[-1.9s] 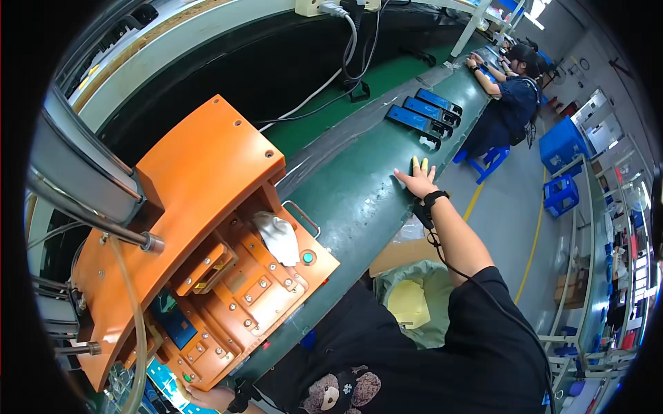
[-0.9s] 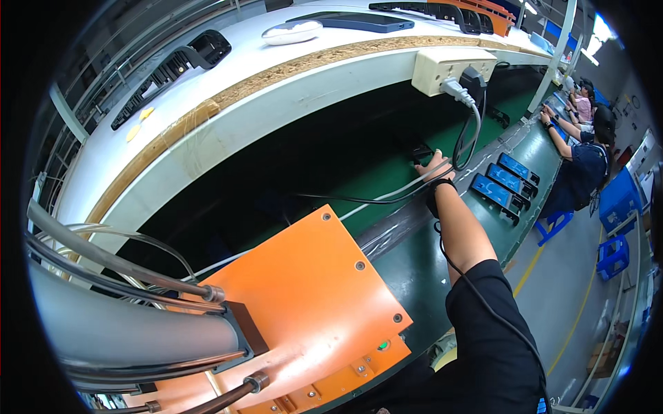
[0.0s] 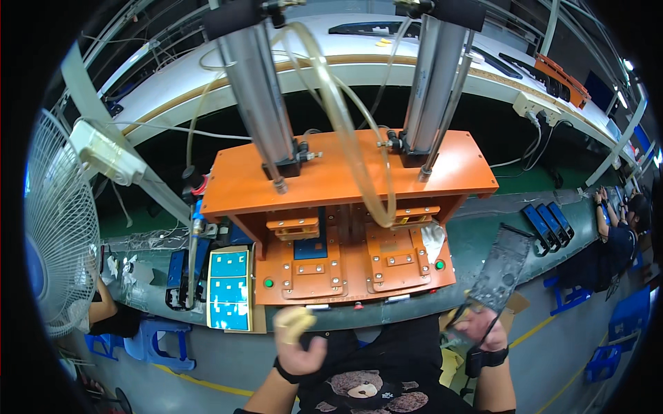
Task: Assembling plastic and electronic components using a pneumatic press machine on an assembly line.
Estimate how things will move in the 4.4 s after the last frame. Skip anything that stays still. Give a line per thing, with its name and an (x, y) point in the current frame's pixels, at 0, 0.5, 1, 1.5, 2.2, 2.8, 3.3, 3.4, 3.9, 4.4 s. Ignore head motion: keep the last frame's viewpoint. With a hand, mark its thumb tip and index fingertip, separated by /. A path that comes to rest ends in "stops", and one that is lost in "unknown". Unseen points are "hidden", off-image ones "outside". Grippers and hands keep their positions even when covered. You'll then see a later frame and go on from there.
black plastic housing frame: (495, 279) (354, 297) (333, 281) (299, 253) (309, 264) stops
blue adhesive film: (229, 316) (229, 316) (229, 316) (229, 316) (229, 316) (229, 316) (229, 316) (229, 316) (229, 314) (188, 337)
left hand: (322, 338)/(311, 319) (344, 361)/(342, 315) (332, 344)/(335, 301) (310, 299)/(308, 258) (303, 289)/(305, 258) (276, 311)/(265, 279) (252, 331)/(241, 317) (252, 331)/(241, 317) (230, 315)/(228, 313) (177, 345)/(179, 343)
right hand: (489, 340)/(468, 302) (392, 350)/(349, 328) (379, 321)/(343, 302) (384, 327)/(361, 313) (409, 348)/(388, 326) (384, 343)/(366, 326) (297, 358)/(285, 341) (285, 353)/(270, 329) (269, 339)/(258, 324) (283, 339)/(275, 331)

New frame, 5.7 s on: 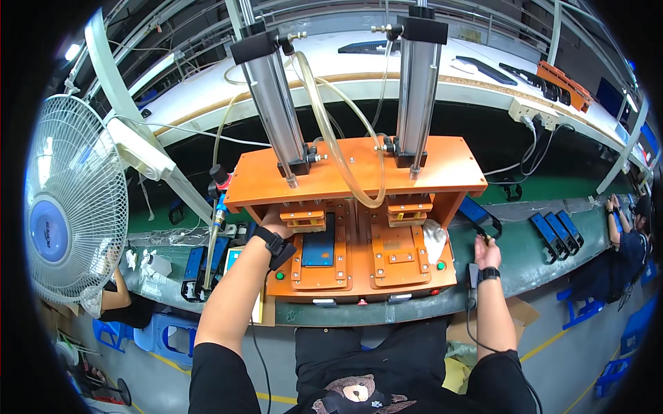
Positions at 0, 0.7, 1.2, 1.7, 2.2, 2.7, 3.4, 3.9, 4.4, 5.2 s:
black plastic housing frame: (511, 189) (511, 189) (511, 189) (511, 189) (471, 174) (480, 191) (399, 297) (316, 274) (309, 264) (312, 258)
left hand: (304, 217)/(303, 197) (312, 218)/(314, 198) (310, 239)/(311, 217) (280, 268)/(276, 252) (256, 277)/(251, 267) (269, 275)/(261, 268) (358, 371)/(366, 332) (317, 306)/(320, 285) (306, 297)/(310, 268) (303, 284)/(311, 251)
right hand: (492, 237)/(484, 235) (458, 218)/(455, 220) (463, 221)/(460, 222) (462, 216)/(459, 216) (457, 198)/(478, 184) (477, 181)/(473, 192) (426, 368)/(388, 338) (358, 339)/(336, 310) (371, 345)/(355, 323) (366, 345)/(354, 322)

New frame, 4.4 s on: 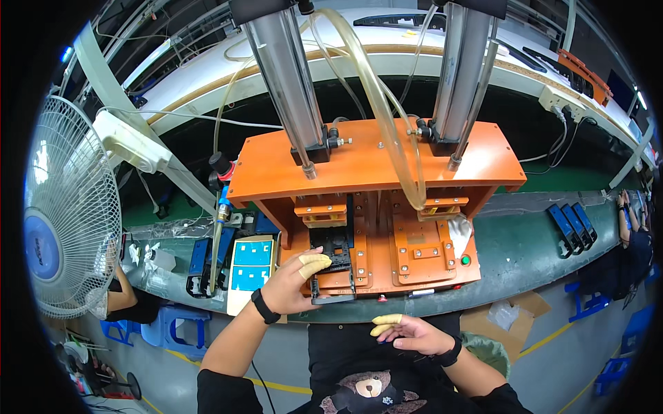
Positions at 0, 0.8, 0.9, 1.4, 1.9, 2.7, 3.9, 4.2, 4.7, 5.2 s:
black plastic housing frame: (331, 264) (333, 254) (335, 255) (335, 259) (335, 259) (335, 259) (528, 235) (504, 207) hidden hidden
blue adhesive film: (250, 277) (250, 277) (250, 277) (250, 277) (253, 279) (173, 263) (337, 265) (330, 236) (334, 242) (339, 238)
left hand: (325, 295)/(330, 264) (322, 280)/(331, 245) (321, 283)/(334, 246) (305, 303)/(299, 270) (270, 295)/(260, 281) (168, 276)/(170, 274) (325, 230)/(324, 217) (320, 200)/(321, 182) (307, 207)/(306, 189) (306, 215)/(303, 195)

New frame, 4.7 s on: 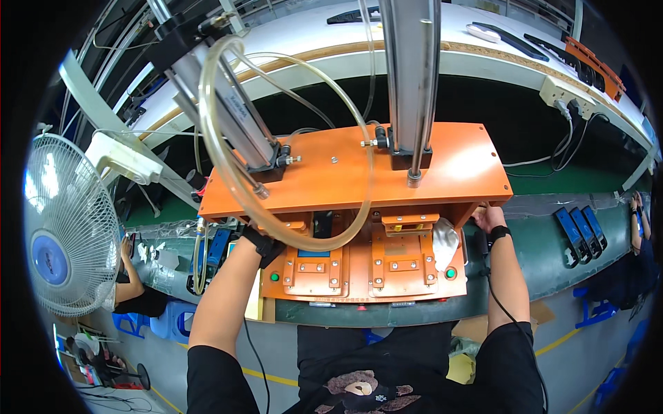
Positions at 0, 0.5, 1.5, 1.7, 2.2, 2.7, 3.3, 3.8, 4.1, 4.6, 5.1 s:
black housing with blue film: (570, 235) (570, 235) (570, 235) (570, 235) (514, 189) (511, 167) (496, 160) stops
black housing with blue film: (584, 232) (584, 232) (584, 232) (584, 232) (584, 232) (584, 232) (584, 232) (566, 210) (543, 177) (536, 155) (539, 160)
left hand: (292, 213)/(292, 194) (290, 221)/(288, 201) (281, 276)/(276, 254) (284, 278)/(279, 256) (271, 276)/(270, 261) (274, 273)/(278, 263) (280, 273)/(277, 261) (265, 276)/(255, 266) (257, 286)/(245, 277) (254, 287)/(248, 279) (279, 269)/(267, 254)
right hand: (482, 195)/(473, 199) (483, 194)/(475, 198) (567, 235)/(574, 234) (567, 257)/(572, 258) (518, 210)/(520, 211) (510, 183)/(517, 181) (576, 256)/(593, 253) (564, 234)/(568, 232) (543, 204)/(547, 201) (538, 183)/(546, 179) (585, 246)/(597, 250)

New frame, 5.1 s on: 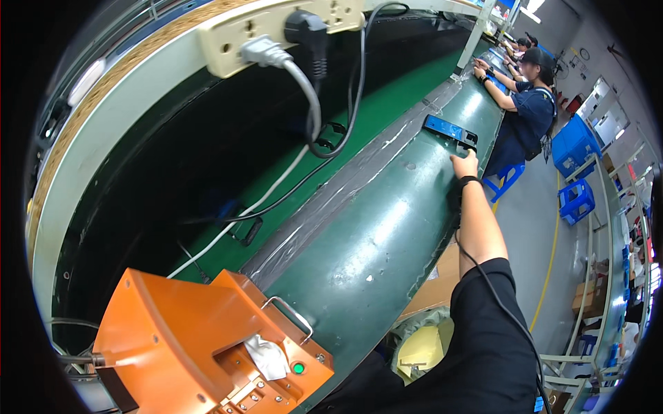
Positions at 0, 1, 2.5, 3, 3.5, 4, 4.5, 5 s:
black housing with blue film: (450, 131) (396, 98) hidden hidden hidden hidden hidden hidden
right hand: (454, 154)/(470, 147) (380, 131)/(405, 113) (350, 279)/(350, 241) (363, 312)/(358, 284) (364, 307)/(361, 284) (367, 307)/(364, 284) stops

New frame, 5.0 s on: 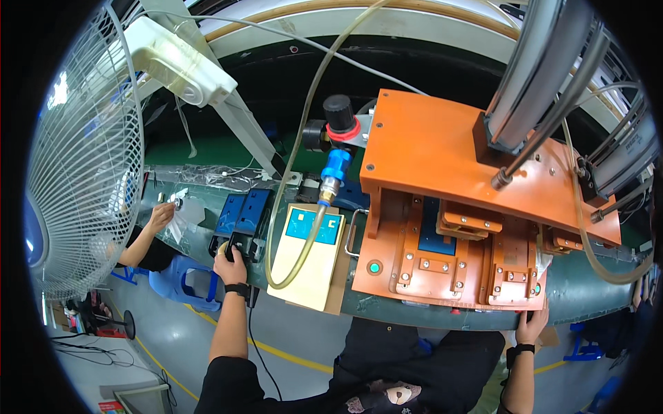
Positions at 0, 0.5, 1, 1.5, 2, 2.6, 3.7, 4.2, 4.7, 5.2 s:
black housing with blue film: (227, 220) (225, 221) (212, 212) (213, 216) (213, 216) (213, 216) (213, 216) (213, 216) (213, 216) hidden
black housing with blue film: (250, 220) (249, 218) (232, 213) (232, 217) (232, 217) (232, 217) hidden hidden hidden hidden
black housing with blue film: (344, 195) (344, 195) (344, 195) (344, 195) (329, 190) (246, 283) (521, 367) (569, 258) (564, 235) (565, 226)
left hand: (233, 248)/(226, 244) (232, 244)/(225, 241) (217, 236)/(210, 233) (286, 215)/(285, 202) (294, 199)/(294, 192) (202, 296)/(204, 282) (464, 343)/(469, 353) (397, 325)/(401, 318) (393, 323)/(398, 318) (392, 322)/(398, 317)
right hand: (526, 308)/(538, 296) (525, 308)/(536, 296) (525, 307)/(537, 296) (525, 309)/(537, 296) (523, 308)/(536, 296) (520, 308)/(534, 297) (489, 400)/(508, 357) (556, 281)/(578, 273) (561, 249)/(572, 250) (535, 258)/(555, 241)

